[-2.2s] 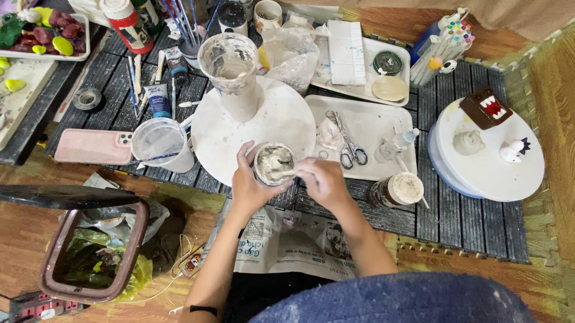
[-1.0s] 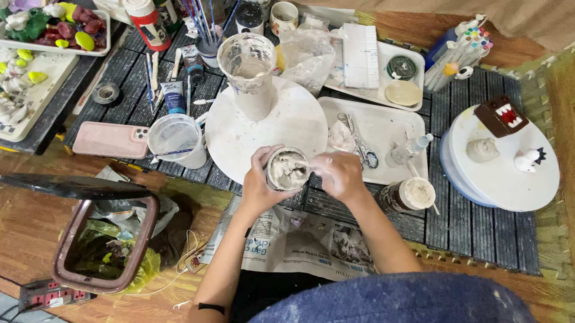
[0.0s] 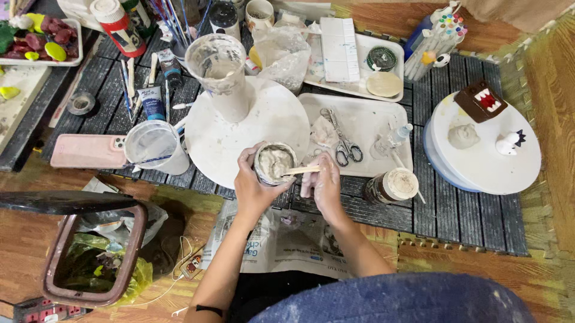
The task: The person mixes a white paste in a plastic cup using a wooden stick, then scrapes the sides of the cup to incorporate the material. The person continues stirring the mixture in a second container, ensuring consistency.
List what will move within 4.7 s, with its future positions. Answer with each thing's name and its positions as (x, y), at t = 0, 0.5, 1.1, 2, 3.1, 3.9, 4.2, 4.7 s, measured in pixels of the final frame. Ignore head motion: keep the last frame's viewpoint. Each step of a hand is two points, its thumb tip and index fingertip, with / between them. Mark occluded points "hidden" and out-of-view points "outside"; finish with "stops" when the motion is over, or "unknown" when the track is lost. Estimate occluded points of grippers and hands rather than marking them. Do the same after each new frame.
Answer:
wooden stirring stick: (301, 170) (313, 155) (301, 163) (288, 161) (315, 156) (283, 164) (296, 166) (297, 160)
left hand: (293, 178)/(254, 148) (292, 181)/(251, 148) (292, 182)/(252, 148) (290, 185)/(252, 149) (292, 185)/(255, 149) (292, 192)/(258, 151) (286, 193)/(261, 148) (285, 189)/(253, 148)
right hand: (326, 157)/(313, 168) (338, 144)/(330, 151) (319, 162)/(316, 161) (298, 160)/(296, 158) (334, 148)/(324, 155) (297, 165)/(298, 163) (304, 163)/(303, 162) (310, 162)/(306, 158)

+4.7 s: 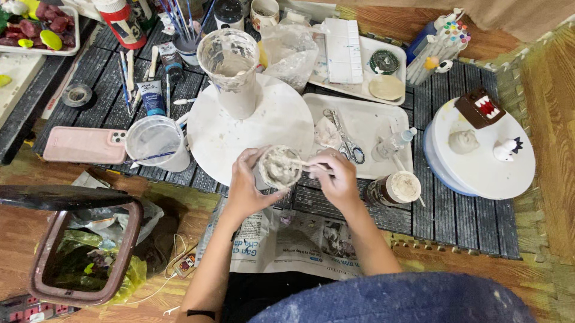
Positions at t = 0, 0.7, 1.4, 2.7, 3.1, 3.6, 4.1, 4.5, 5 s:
wooden stirring stick: (299, 162) (303, 163) (305, 166) (315, 148) (317, 160) (320, 156) (314, 158) (293, 166) (314, 158)
left hand: (285, 191)/(256, 149) (286, 191)/(243, 142) (287, 190)/(261, 148) (294, 188)/(265, 143) (295, 189)/(264, 145) (296, 190)/(264, 146) (293, 189)/(262, 145) (294, 190)/(265, 146) (295, 191)/(269, 147)
right hand: (312, 165)/(309, 160) (320, 165)/(314, 161) (330, 168)/(327, 168) (322, 137)/(319, 141) (327, 148)/(323, 148) (328, 147)/(329, 148) (316, 152)/(322, 154) (304, 158)/(303, 155) (312, 155)/(312, 156)

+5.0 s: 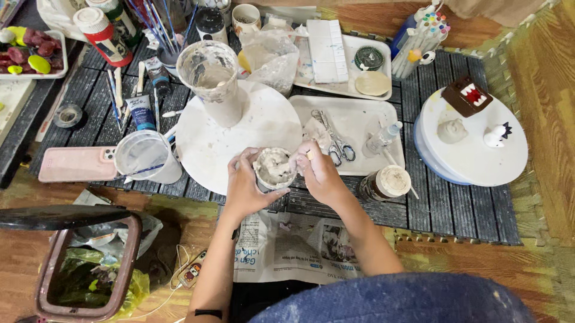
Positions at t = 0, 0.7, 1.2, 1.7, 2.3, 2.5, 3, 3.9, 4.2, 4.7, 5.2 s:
small plastic cup of white paste: (274, 170) (274, 172) (255, 161) (225, 145) (229, 142) (229, 142) (229, 142) (229, 142) (229, 142) (229, 142) (234, 143)
wooden stirring stick: (301, 159) (291, 163) (281, 162) (252, 139) (252, 139) (252, 139) (252, 139) (252, 139) (252, 139) (245, 122) (248, 147)
left hand: (286, 193)/(257, 150) (287, 194)/(257, 152) (278, 174)/(233, 151) (246, 163)/(194, 143) (252, 187)/(208, 163) (223, 177)/(198, 152) (214, 166)/(196, 146) (241, 174)/(210, 144) (243, 177)/(216, 149) (234, 164)/(186, 143) (254, 159)/(199, 131)
right hand: (299, 155)/(299, 156) (297, 153)/(291, 150) (294, 169)/(296, 155) (284, 190)/(304, 147) (304, 117)/(313, 98) (290, 92)/(307, 70) (275, 94)/(275, 83) (283, 109)/(284, 104) (279, 109)/(279, 104) (266, 119)/(261, 102) (265, 149)/(257, 148)

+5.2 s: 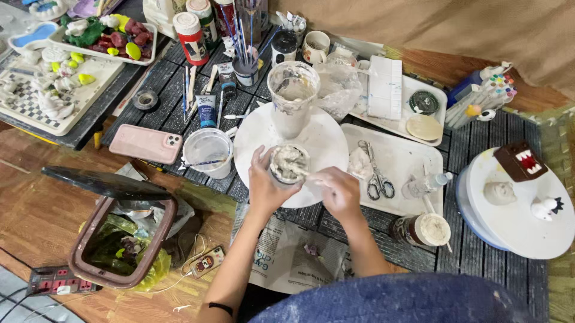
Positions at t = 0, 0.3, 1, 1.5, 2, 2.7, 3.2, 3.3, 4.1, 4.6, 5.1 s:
small plastic cup of white paste: (288, 165) (290, 175) (297, 183) (299, 178) stops
wooden stirring stick: (305, 174) (312, 176) (325, 192) (326, 196) (323, 194) (337, 185) (332, 193) (339, 193) (341, 185) (331, 181) (334, 179)
left hand: (301, 183)/(260, 146) (295, 196)/(271, 157) (305, 196)/(274, 173) (310, 192)/(275, 172) (308, 193)/(276, 170) (310, 193)/(272, 169) (308, 192)/(270, 168) (308, 192)/(271, 169) (304, 194)/(270, 169) (306, 194)/(276, 167) (303, 194)/(269, 163)
right hand: (319, 178)/(313, 176) (335, 184)/(328, 182) (336, 198)/(334, 196) (342, 198)/(329, 197) (337, 193)/(324, 194) (353, 191)/(343, 187) (343, 197)/(340, 195) (351, 194)/(347, 194) (338, 188)/(334, 182) (323, 185)/(324, 186) (344, 172)/(333, 175)

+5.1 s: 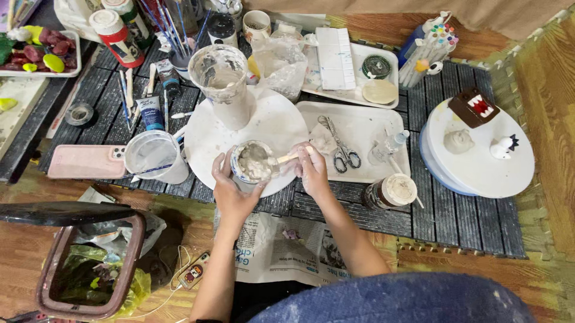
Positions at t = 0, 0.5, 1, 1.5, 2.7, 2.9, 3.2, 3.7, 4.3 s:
wooden stirring stick: (287, 158) (287, 158) (286, 160) (288, 154) (263, 170) (271, 166) (274, 155) stops
left hand: (265, 180)/(221, 155) (267, 180)/(224, 155) (267, 179)/(224, 155) (266, 181)/(221, 157) (270, 175)/(222, 160) (267, 182)/(225, 162) (264, 186)/(219, 169) (271, 188)/(224, 179) (273, 188)/(216, 164)
right hand: (302, 149)/(293, 154) (302, 148)/(294, 152) (301, 150)/(293, 152) (307, 141)/(299, 142) (289, 161)/(285, 141) (288, 175)/(290, 149) (289, 184)/(292, 151) (282, 198)/(286, 169) (289, 199)/(284, 171)

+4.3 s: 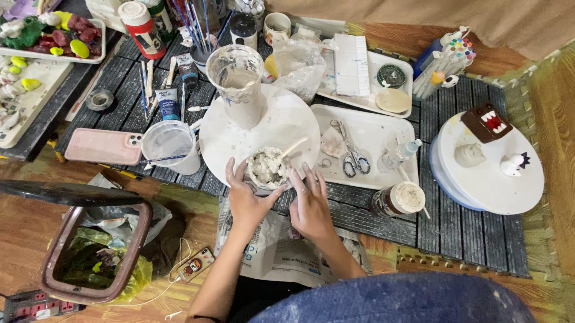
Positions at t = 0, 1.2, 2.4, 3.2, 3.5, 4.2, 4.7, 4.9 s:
small plastic cup of white paste: (268, 169) (268, 170) (270, 174) (271, 173) (273, 175) (284, 174) stops
wooden stirring stick: (293, 148) (293, 148) (296, 156) (295, 152) (305, 160) (317, 176) stops
left hand: (283, 188)/(231, 159) (284, 188)/(237, 166) (284, 194)/(253, 157) (286, 193)/(248, 156) (287, 194)/(250, 155) (295, 195)/(268, 164) (293, 193)/(261, 159) (292, 193)/(260, 159)
right hand: (298, 200)/(296, 172) (298, 189)/(298, 164) (299, 150)/(299, 147) (291, 155)/(293, 151) (315, 148)/(312, 140) (329, 165)/(318, 175) (331, 168)/(323, 173) (326, 174)/(314, 177)

